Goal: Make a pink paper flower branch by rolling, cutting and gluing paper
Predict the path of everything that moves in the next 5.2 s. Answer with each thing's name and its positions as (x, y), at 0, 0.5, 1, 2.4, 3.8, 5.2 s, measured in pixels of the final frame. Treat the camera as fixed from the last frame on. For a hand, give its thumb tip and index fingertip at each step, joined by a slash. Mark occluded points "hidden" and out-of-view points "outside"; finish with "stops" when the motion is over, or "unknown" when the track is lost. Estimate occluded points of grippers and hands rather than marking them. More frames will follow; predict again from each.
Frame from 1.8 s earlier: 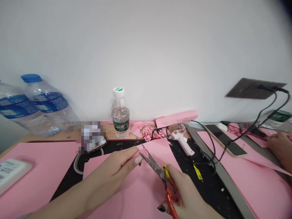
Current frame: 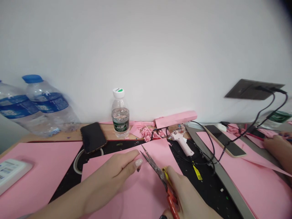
left hand: (143, 156)/(140, 173) (145, 160)/(141, 175) (144, 158)/(141, 177) (144, 157)/(145, 166) (141, 159)/(138, 174) (143, 156)/(141, 170)
right hand: (167, 212)/(171, 189) (165, 213)/(170, 190) (161, 199)/(175, 193) (164, 210)/(171, 188) (161, 199)/(175, 195) (161, 207)/(171, 188)

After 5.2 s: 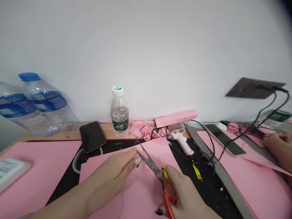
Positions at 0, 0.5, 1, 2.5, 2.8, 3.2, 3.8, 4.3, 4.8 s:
scissors with red and yellow handles: (162, 176) (162, 176) (162, 177) (165, 174) (165, 170) (162, 175) (168, 172) (164, 175) (162, 176)
left hand: (142, 155)/(140, 169) (141, 154)/(141, 169) (141, 154)/(138, 171) (141, 158)/(136, 174) (139, 153)/(131, 167) (141, 161)/(142, 175) (139, 157)/(136, 170) (141, 154)/(132, 170) (142, 155)/(134, 172)
right hand: (161, 207)/(170, 187) (161, 206)/(171, 188) (159, 203)/(169, 191) (162, 201)/(170, 186) (160, 197)/(169, 179) (160, 207)/(170, 187) (162, 189)/(174, 186) (162, 204)/(170, 189) (161, 207)/(172, 192)

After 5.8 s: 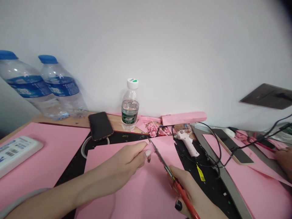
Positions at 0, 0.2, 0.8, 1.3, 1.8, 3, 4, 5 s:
scissors with red and yellow handles: (171, 175) (170, 174) (168, 174) (169, 175) (173, 168) (169, 174) (168, 175) (177, 157)
rolled pink paper strip: (147, 148) (147, 148) (147, 148) (145, 150) (142, 154) (146, 148) (144, 153) hidden
right hand: (169, 203)/(173, 189) (169, 205)/(171, 188) (170, 197)/(176, 190) (165, 185)/(176, 191) (171, 189)/(173, 181) (173, 201)/(177, 192) (166, 188)/(178, 191) (175, 164)/(177, 163)

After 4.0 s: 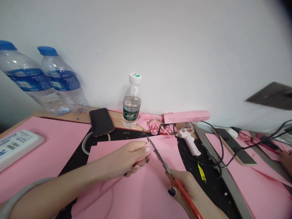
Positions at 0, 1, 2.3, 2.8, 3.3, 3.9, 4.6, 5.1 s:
scissors with red and yellow handles: (170, 173) (179, 155) (172, 150) stops
rolled pink paper strip: (145, 150) hidden (154, 165) (154, 166) (152, 170) (154, 172) (148, 165) (144, 165)
right hand: (168, 187)/(179, 189) (176, 162)/(178, 161) (171, 167)/(168, 169) (167, 169)/(161, 169) (161, 172)/(158, 169) (158, 174)/(156, 170) (165, 168)/(162, 171) (165, 169)/(161, 167)

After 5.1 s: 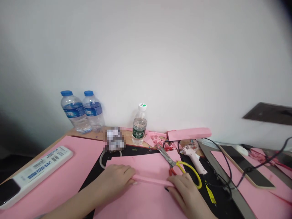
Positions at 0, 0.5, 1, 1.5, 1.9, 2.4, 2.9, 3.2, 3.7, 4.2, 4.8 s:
rolled pink paper strip: (151, 180) (151, 176) (152, 176) (150, 175) (145, 172) (148, 174) (152, 188) (151, 194) (148, 194) stops
left hand: (131, 177)/(131, 178) (130, 174)/(129, 175) (128, 172)/(121, 183) (130, 172)/(130, 177) (129, 170)/(129, 170) (131, 173)/(132, 174) (141, 187)/(145, 183) (143, 193)/(141, 191) (134, 188)/(135, 194) (138, 193)/(137, 192) (135, 191)/(138, 197)
right hand: (170, 185)/(167, 183) (172, 183)/(169, 181) (174, 178)/(171, 182) (174, 177)/(173, 177) (166, 172)/(170, 176) (167, 171)/(171, 176) (162, 196)/(157, 189) (156, 202)/(152, 192) (156, 199)/(153, 192) (158, 192)/(152, 190) (157, 192)/(153, 199)

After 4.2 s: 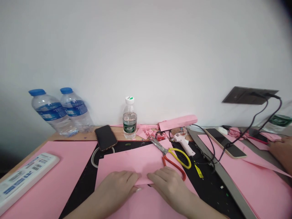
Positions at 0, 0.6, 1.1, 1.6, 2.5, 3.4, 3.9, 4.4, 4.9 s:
rolled pink paper strip: (144, 181) (143, 183) (143, 178) (142, 179) (141, 174) (159, 134) (156, 134) stops
left hand: (135, 184)/(134, 183) (131, 182)/(135, 188) (134, 181)/(133, 179) (132, 178)/(132, 181) (127, 174)/(126, 176) (137, 174)/(137, 178) (227, 210)/(218, 212) outside (117, 169)/(126, 154)
right hand: (153, 179)/(147, 179) (151, 179)/(149, 186) (149, 179)/(150, 175) (150, 177)/(153, 182) (156, 176)/(157, 173) (167, 132)/(167, 129) (168, 134)/(170, 136) (179, 138)/(180, 140) (186, 163)/(180, 156)

